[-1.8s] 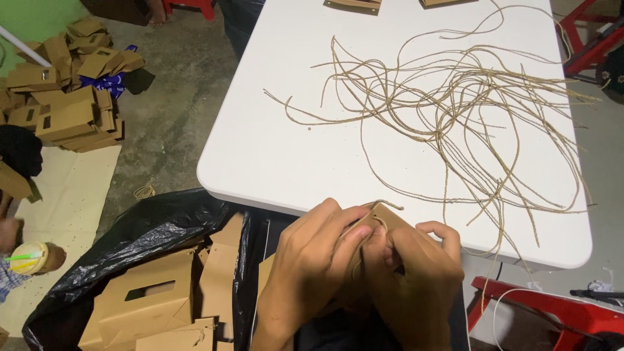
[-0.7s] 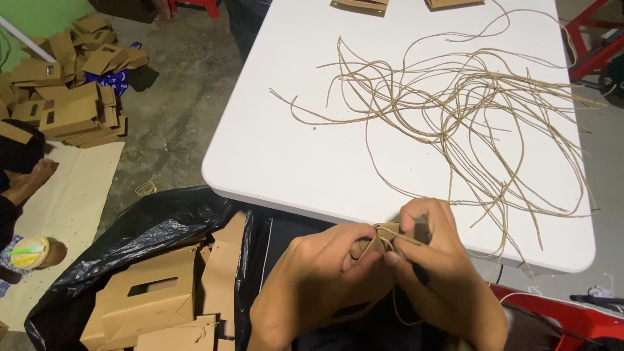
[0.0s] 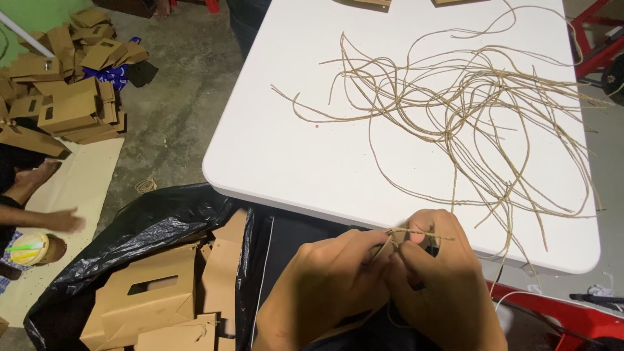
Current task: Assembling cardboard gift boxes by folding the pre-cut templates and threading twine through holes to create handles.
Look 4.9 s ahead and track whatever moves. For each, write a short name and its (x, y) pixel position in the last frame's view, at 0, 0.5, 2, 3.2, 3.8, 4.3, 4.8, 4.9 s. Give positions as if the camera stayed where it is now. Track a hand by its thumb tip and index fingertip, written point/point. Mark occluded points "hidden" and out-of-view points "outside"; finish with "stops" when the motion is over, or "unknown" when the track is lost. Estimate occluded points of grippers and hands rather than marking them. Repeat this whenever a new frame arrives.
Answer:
brown cardboard gift box with window: (371, 288) (371, 301) (356, 252) (346, 248) (359, 255) (364, 265) (363, 261) (359, 256)
piece of twine: (400, 232) (395, 239) (375, 224) (370, 206) (371, 215) (373, 226) (363, 225) (369, 225)
left hand: (380, 258)/(372, 261) (391, 262)/(386, 258) (334, 197)/(341, 203) (365, 202)/(367, 202) (365, 218)/(373, 207) (366, 221)/(369, 219) (358, 210)/(358, 216) (364, 210)/(366, 210)
right hand: (399, 251)/(419, 274) (401, 253)/(404, 257) (381, 232)/(403, 236) (387, 209)/(380, 206) (376, 222)/(387, 210) (375, 234)/(377, 225) (374, 230)/(366, 223) (374, 235)/(370, 232)

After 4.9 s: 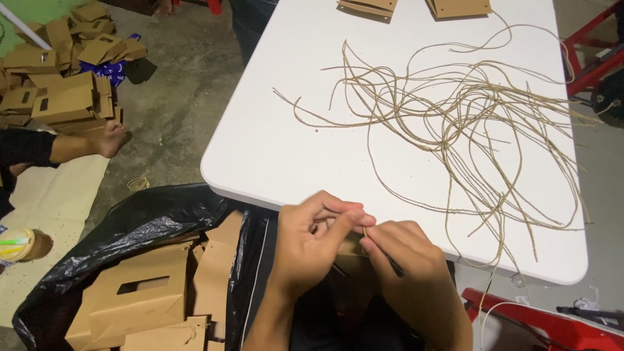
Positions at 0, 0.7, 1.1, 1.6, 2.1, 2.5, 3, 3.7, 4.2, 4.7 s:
brown cardboard gift box with window: (353, 261) (385, 286) (387, 268) (372, 263) (381, 251) (365, 253) (368, 256) (369, 254) (359, 255) (365, 278)
piece of twine: (364, 230) (388, 262) (389, 249) (368, 237) (373, 230) (370, 220) (374, 223) (383, 232) (371, 235) (373, 246)
left hand: (359, 215)/(361, 216) (388, 263)/(392, 275) (392, 244)/(382, 199) (372, 242)/(367, 181) (369, 229)/(365, 171) (365, 221)/(360, 187) (372, 226)/(370, 207) (378, 227)/(376, 214) (369, 229)/(371, 228) (358, 228)/(357, 230)
right hand: (369, 241)/(364, 238) (389, 281)/(389, 263) (384, 251)/(386, 251) (380, 248)/(373, 253) (379, 237)/(375, 230) (381, 226)/(373, 230) (380, 230)/(381, 231) (388, 229)/(386, 232) (379, 238)/(375, 232) (390, 264)/(425, 247)

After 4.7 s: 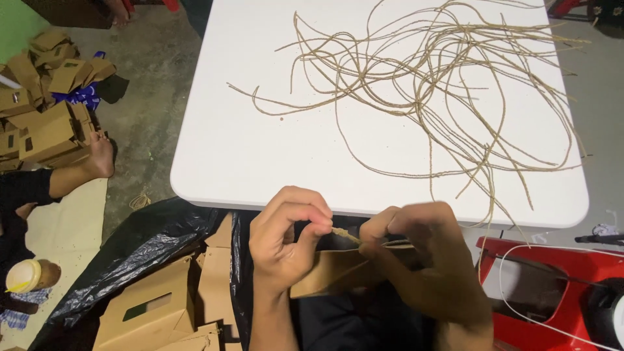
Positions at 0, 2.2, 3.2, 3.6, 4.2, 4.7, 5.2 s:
brown cardboard gift box with window: (341, 270) (321, 348) (335, 341) outside outside outside (346, 327)
piece of twine: (345, 235) outside (416, 296) (390, 286) (431, 287) (420, 256) (381, 221)
left hand: (325, 220)/(328, 220) outside/(407, 341) (356, 312)/(322, 328) (355, 328)/(376, 335) (396, 343)/outside (385, 312)/outside (315, 260)/(329, 217)

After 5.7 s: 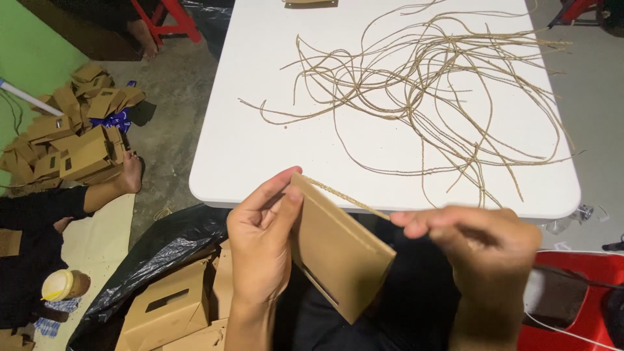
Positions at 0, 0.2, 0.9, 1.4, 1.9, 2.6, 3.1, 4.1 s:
brown cardboard gift box with window: (339, 249) (339, 244) (342, 245) (331, 249) (340, 263) (319, 272) (307, 280) (307, 281)
piece of twine: (348, 199) (344, 211) (347, 211) (333, 199) (338, 214) (307, 208) (300, 214) (295, 216)
left hand: (296, 192)/(294, 172) (297, 187)/(291, 169) (306, 219)/(314, 218) (309, 214)/(319, 209) (325, 229)/(328, 223) (279, 215)/(273, 203) (268, 216)/(265, 204) (267, 217)/(264, 205)
right hand: (429, 229)/(426, 225) (419, 251)/(421, 256) (394, 194)/(397, 207) (351, 186)/(358, 183) (352, 186)/(351, 187) (336, 201)/(332, 201) (331, 210)/(324, 204) (322, 219)/(315, 213)

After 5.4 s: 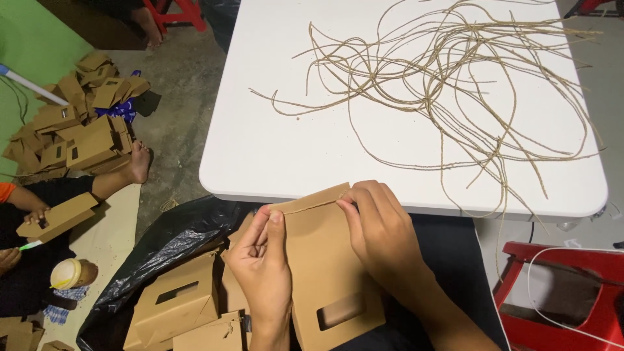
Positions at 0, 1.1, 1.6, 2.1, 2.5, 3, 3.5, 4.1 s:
brown cardboard gift box with window: (327, 268) (313, 261) (317, 287) (341, 298) (346, 296) (355, 291) (353, 275) (314, 278)
piece of twine: (312, 207) (314, 217) (315, 231) (322, 242) (325, 246) (330, 235) (336, 223) (304, 234)
left hand: (278, 215)/(270, 205) (297, 221)/(308, 219) (303, 230)/(309, 217) (317, 237)/(328, 235) (316, 234)/(330, 235) (323, 228)/(337, 222) (311, 241)/(313, 239) (269, 265)/(271, 247)
right hand: (344, 199)/(348, 206) (319, 223)/(317, 222) (328, 231)/(327, 236) (333, 241)/(336, 250) (353, 238)/(354, 250) (352, 251)/(337, 217) (358, 233)/(346, 227) (340, 234)/(340, 203)

